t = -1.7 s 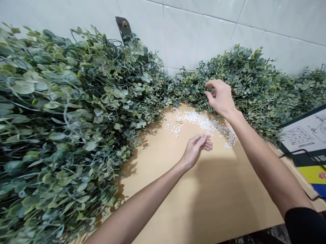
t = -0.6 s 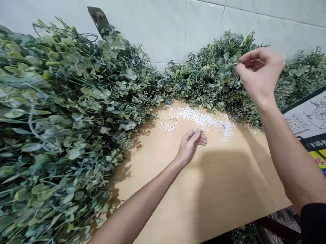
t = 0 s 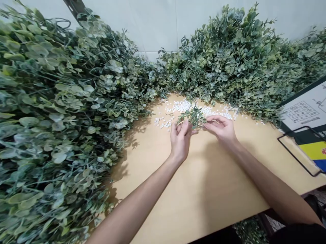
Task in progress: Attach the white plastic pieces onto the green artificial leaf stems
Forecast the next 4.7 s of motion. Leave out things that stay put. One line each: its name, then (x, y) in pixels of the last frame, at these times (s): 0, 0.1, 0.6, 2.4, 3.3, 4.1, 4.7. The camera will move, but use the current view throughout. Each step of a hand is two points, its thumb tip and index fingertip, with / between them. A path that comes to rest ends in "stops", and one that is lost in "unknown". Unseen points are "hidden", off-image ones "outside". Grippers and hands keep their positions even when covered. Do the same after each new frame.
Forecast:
small green artificial leaf sprig: (193, 117) (195, 115) (195, 125) (215, 165) (217, 162) (216, 167) (215, 153)
pile of small white plastic pieces: (194, 108) (194, 108) (194, 108) (200, 112) (205, 110) (204, 113) (205, 115)
left hand: (190, 121)/(183, 122) (191, 122)/(182, 123) (196, 129)/(187, 123) (214, 179)/(221, 155) (217, 170)/(220, 155) (212, 183)/(223, 159) (217, 168)/(219, 144)
right hand: (205, 125)/(208, 121) (206, 126)/(208, 122) (205, 136)/(204, 122) (149, 131)/(147, 127) (166, 110)/(164, 102) (170, 137)/(161, 126) (213, 121)/(208, 115)

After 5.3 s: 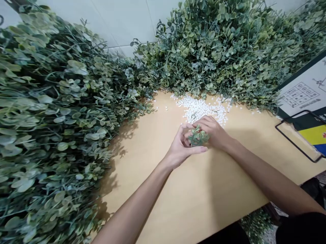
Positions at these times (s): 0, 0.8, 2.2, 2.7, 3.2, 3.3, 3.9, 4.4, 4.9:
small green artificial leaf sprig: (197, 138) (197, 139) (193, 147) (194, 147) (196, 150) (195, 149) (196, 149) (196, 149) (192, 141)
tiny white plastic piece: hidden (201, 121) (197, 130) (197, 131) (196, 131) (196, 131) (197, 133) (196, 134) (192, 132)
left hand: (206, 150)/(193, 131) (194, 131)/(194, 130) (192, 131)/(193, 138) (192, 131)/(193, 138) (194, 133)/(195, 142) (194, 133)/(195, 142) (195, 134)/(196, 143) (195, 134)/(196, 144) (187, 128)/(190, 134)
right hand: (197, 132)/(193, 130) (202, 123)/(203, 117) (198, 133)/(199, 123) (198, 134)/(199, 124) (199, 134)/(200, 125) (198, 135)/(200, 126) (198, 137)/(199, 129) (198, 137)/(198, 129) (226, 103)/(218, 112)

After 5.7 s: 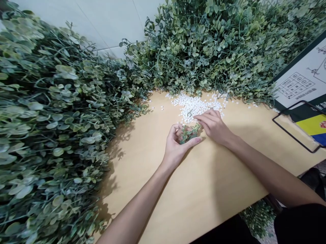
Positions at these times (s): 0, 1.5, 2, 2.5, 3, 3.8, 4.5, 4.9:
small green artificial leaf sprig: (189, 133) (190, 138) stops
left hand: (200, 138)/(186, 130) (193, 131)/(190, 137) stops
right hand: (201, 122)/(193, 119) (196, 127)/(200, 115) (196, 127)/(198, 119) (195, 128)/(198, 121) (195, 128)/(198, 121) (195, 126)/(198, 121) (194, 128)/(198, 122) (194, 129)/(198, 122)

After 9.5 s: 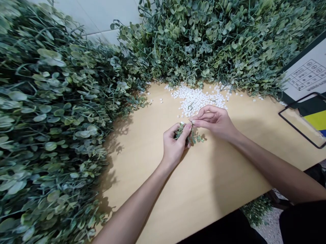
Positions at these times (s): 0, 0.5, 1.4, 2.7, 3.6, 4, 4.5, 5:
small green artificial leaf sprig: (189, 134) (188, 134) (184, 131) (180, 129) stops
tiny white plastic piece: (182, 123) (181, 123) (175, 121) (177, 122) (175, 120) (175, 119) (173, 119) (176, 121)
tiny white plastic piece: (193, 122) (192, 122) hidden (180, 119) (177, 118) (177, 118) (174, 119) (177, 121)
left hand: (193, 125)/(189, 134) (192, 125)/(187, 134) (185, 121)/(184, 129) (193, 126)/(189, 125) (190, 122)/(187, 126) (190, 122)/(186, 124) (183, 119)/(184, 127) (188, 123)/(187, 128)
right hand: (195, 125)/(199, 118) (195, 125)/(200, 118) (200, 114)/(203, 110) (211, 106)/(204, 104) (213, 108)/(206, 104) (220, 97)/(214, 95) (217, 114)/(213, 111) (208, 114)/(208, 113)

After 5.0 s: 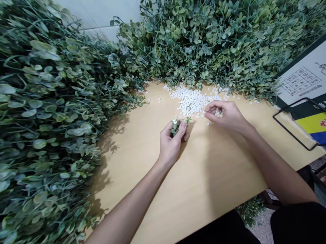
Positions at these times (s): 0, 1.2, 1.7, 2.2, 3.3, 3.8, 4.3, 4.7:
small green artificial leaf sprig: (179, 127) hidden (179, 129) (178, 129) (177, 130) (182, 129) (289, 236) hidden
tiny white plastic piece: (205, 113) (195, 123) (193, 124) (190, 126) (188, 126) hidden hidden hidden
right hand: (206, 115)/(206, 114) (197, 128)/(199, 117) (195, 129)/(199, 121) (193, 132)/(197, 126) (191, 133)/(195, 130) (194, 124)/(202, 123) (238, 141)/(240, 119) (206, 92)/(207, 91)

